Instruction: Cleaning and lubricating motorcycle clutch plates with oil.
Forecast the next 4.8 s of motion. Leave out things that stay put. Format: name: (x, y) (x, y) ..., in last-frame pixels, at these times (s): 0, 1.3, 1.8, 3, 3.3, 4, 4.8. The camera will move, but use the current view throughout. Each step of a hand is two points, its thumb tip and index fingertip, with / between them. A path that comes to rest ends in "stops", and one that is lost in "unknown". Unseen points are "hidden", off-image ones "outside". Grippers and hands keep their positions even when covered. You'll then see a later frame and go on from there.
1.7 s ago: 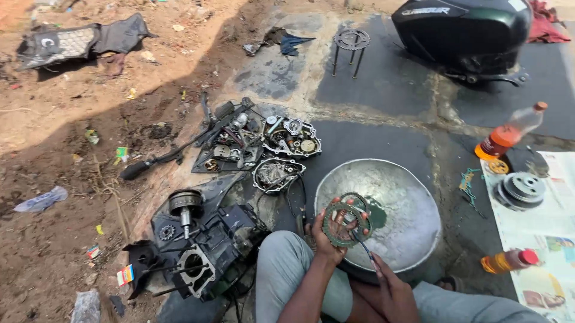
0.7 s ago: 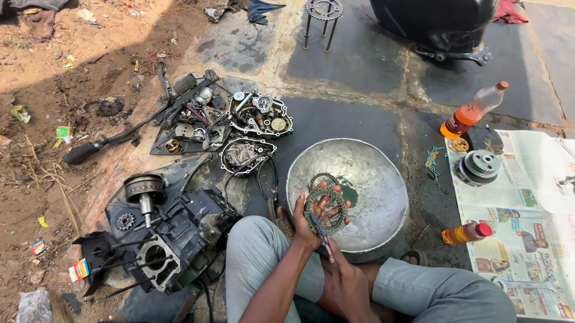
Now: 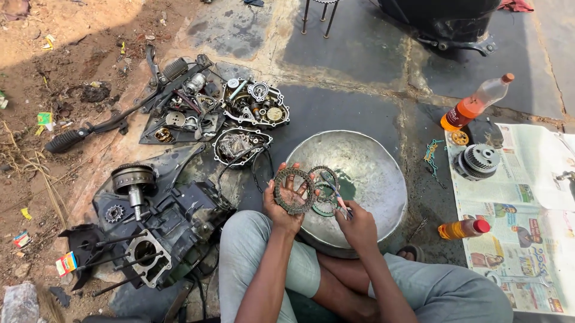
blue toothbrush: (340, 199) (390, 183) (318, 206) (334, 208) (339, 206) (327, 215) (322, 235)
stack of clutch plates: (293, 191) (316, 203) (325, 208) (321, 209) (326, 210) (326, 209) (317, 202)
dark clutch plate ring: (323, 193) (363, 194) hidden hidden hidden hidden hidden
left hand: (272, 181)/(288, 164) (299, 186)/(311, 176) (306, 189)/(326, 181) (305, 188)/(318, 178) (313, 189)/(321, 176) (306, 185)/(326, 178) (300, 183)/(313, 173)
right hand: (337, 209)/(344, 203) (376, 200)/(372, 200) (317, 225)/(323, 217) (341, 222)/(348, 234) (344, 220)/(351, 230) (338, 227)/(345, 240) (332, 249)/(340, 263)

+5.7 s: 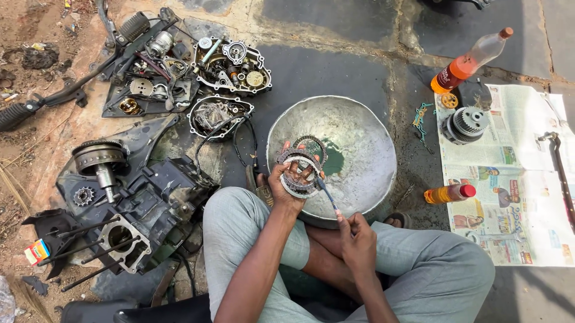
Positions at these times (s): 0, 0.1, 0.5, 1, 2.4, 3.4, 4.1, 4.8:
blue toothbrush: (332, 201) (336, 200) (332, 187) (321, 204) (349, 173) (321, 194) (324, 215) (316, 213)
stack of clutch plates: (299, 175) (304, 177) (314, 183) (313, 184) (324, 191) (321, 188) (309, 184) (299, 178)
left hand: (287, 165)/(290, 143) (289, 166)/(293, 143) (301, 169)/(309, 150) (299, 162)/(308, 151) (311, 175)/(327, 155) (297, 161)/(323, 158) (294, 165)/(308, 155) (279, 163)/(295, 152)
right hand: (340, 218)/(345, 232) (343, 214)/(349, 228) (338, 202)/(346, 214) (318, 216)/(328, 208) (343, 189)/(351, 193) (326, 210)/(331, 213) (330, 232)/(336, 236) (321, 230)/(328, 233)

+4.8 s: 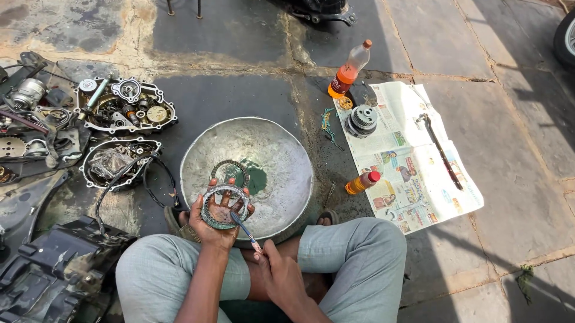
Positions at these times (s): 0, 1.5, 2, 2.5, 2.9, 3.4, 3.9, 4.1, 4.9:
blue toothbrush: (250, 236) hidden hidden hidden (285, 219) (273, 231) (279, 229) (284, 214) (252, 239)
stack of clutch plates: (224, 206) (232, 181) (229, 190) (225, 201) (245, 204) (246, 205) (237, 202) (244, 205) (245, 205)
left hand: (198, 197)/(213, 181) (224, 182)/(225, 171) unknown

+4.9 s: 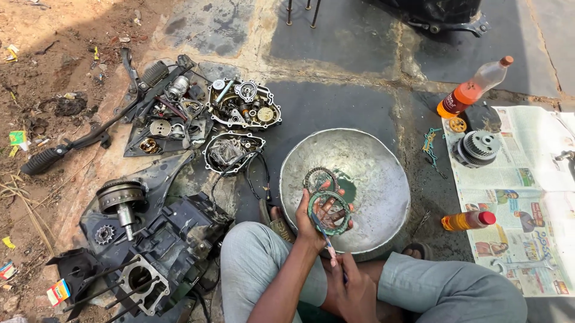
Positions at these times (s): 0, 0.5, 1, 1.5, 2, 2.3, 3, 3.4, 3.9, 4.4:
blue toothbrush: (329, 246) (333, 254) (352, 206) (315, 190) (392, 172) (393, 188) (377, 197) (368, 202) (349, 225) (342, 232)
stack of clutch plates: (329, 213) (329, 216) (310, 208) (280, 197) (300, 204) (319, 211) (323, 208) (318, 207) (310, 207) (309, 207)
dark clutch plate ring: (320, 182) (320, 182) (320, 182) (323, 186) (365, 184) (360, 201) hidden hidden hidden hidden
left hand: (306, 190)/(331, 185) (308, 194)/(327, 185) (299, 195)/(307, 177) (262, 192)/(262, 170) (284, 195)/(287, 175) (307, 197)/(313, 182) (297, 199)/(317, 178) (292, 195)/(314, 175) (288, 195)/(303, 179) (292, 193)/(302, 180)
right hand: (336, 263)/(338, 261) (339, 274)/(341, 272) (354, 226)/(358, 229) (320, 207)/(327, 195) (384, 191)/(382, 192) (383, 208)/(376, 211) (358, 221)/(366, 222) (375, 221)/(381, 226) (358, 244)/(361, 249) (346, 254)/(352, 260)

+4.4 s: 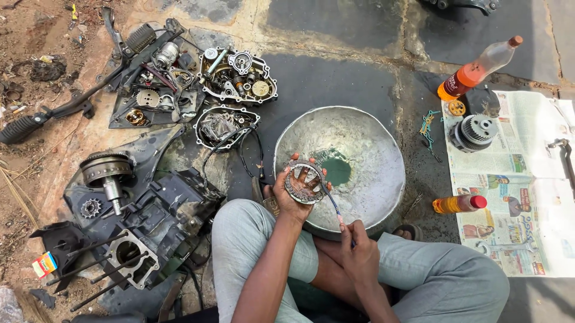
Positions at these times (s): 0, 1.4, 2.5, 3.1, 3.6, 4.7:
blue toothbrush: (336, 208) (336, 202) (356, 199) (353, 210) (340, 205) (337, 201)
stack of clutch plates: (305, 183) (307, 177) (331, 193) (331, 197) (317, 191) (330, 199)
left hand: (287, 168)/(298, 155) (288, 167)/(298, 151) (316, 174)/(330, 162) (319, 177)/(336, 165) (306, 172)/(324, 160) (317, 176)/(334, 164)
right hand: (340, 229)/(345, 235) (344, 223)/(348, 229) (357, 217)/(361, 222) (355, 223)/(359, 228) (346, 221)/(351, 228) (341, 217)/(345, 225)

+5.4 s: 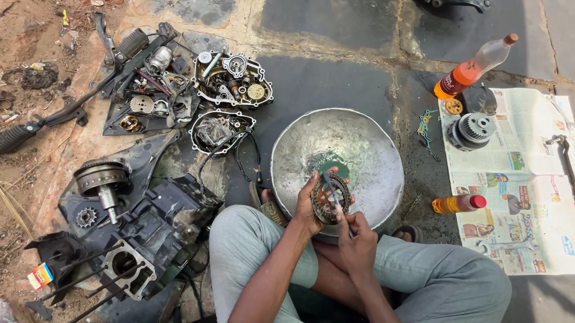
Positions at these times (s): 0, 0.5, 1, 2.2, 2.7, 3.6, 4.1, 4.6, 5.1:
blue toothbrush: (335, 199) (326, 210) (325, 214) (324, 221) (319, 206) (354, 182) (331, 199) (322, 197) (319, 220)
stack of clutch plates: (330, 198) (325, 193) (324, 195) (306, 185) (322, 196) (326, 198) (324, 198) (324, 194) (313, 188)
left hand: (311, 171)/(334, 170) (300, 168)/(323, 166) (300, 169)/(322, 166) (281, 169)/(300, 161) (299, 175)/(321, 169) (302, 176)/(326, 165) (308, 174)/(325, 166) (303, 171)/(319, 162) (297, 168)/(306, 157)
right hand: (339, 220)/(342, 227) (333, 231)/(336, 240) (331, 236)/(335, 243) (329, 235)/(336, 240) (317, 221)/(321, 211) (349, 202)/(357, 202) (331, 218)/(336, 217) (326, 216)/(330, 216) (321, 237)/(322, 239)

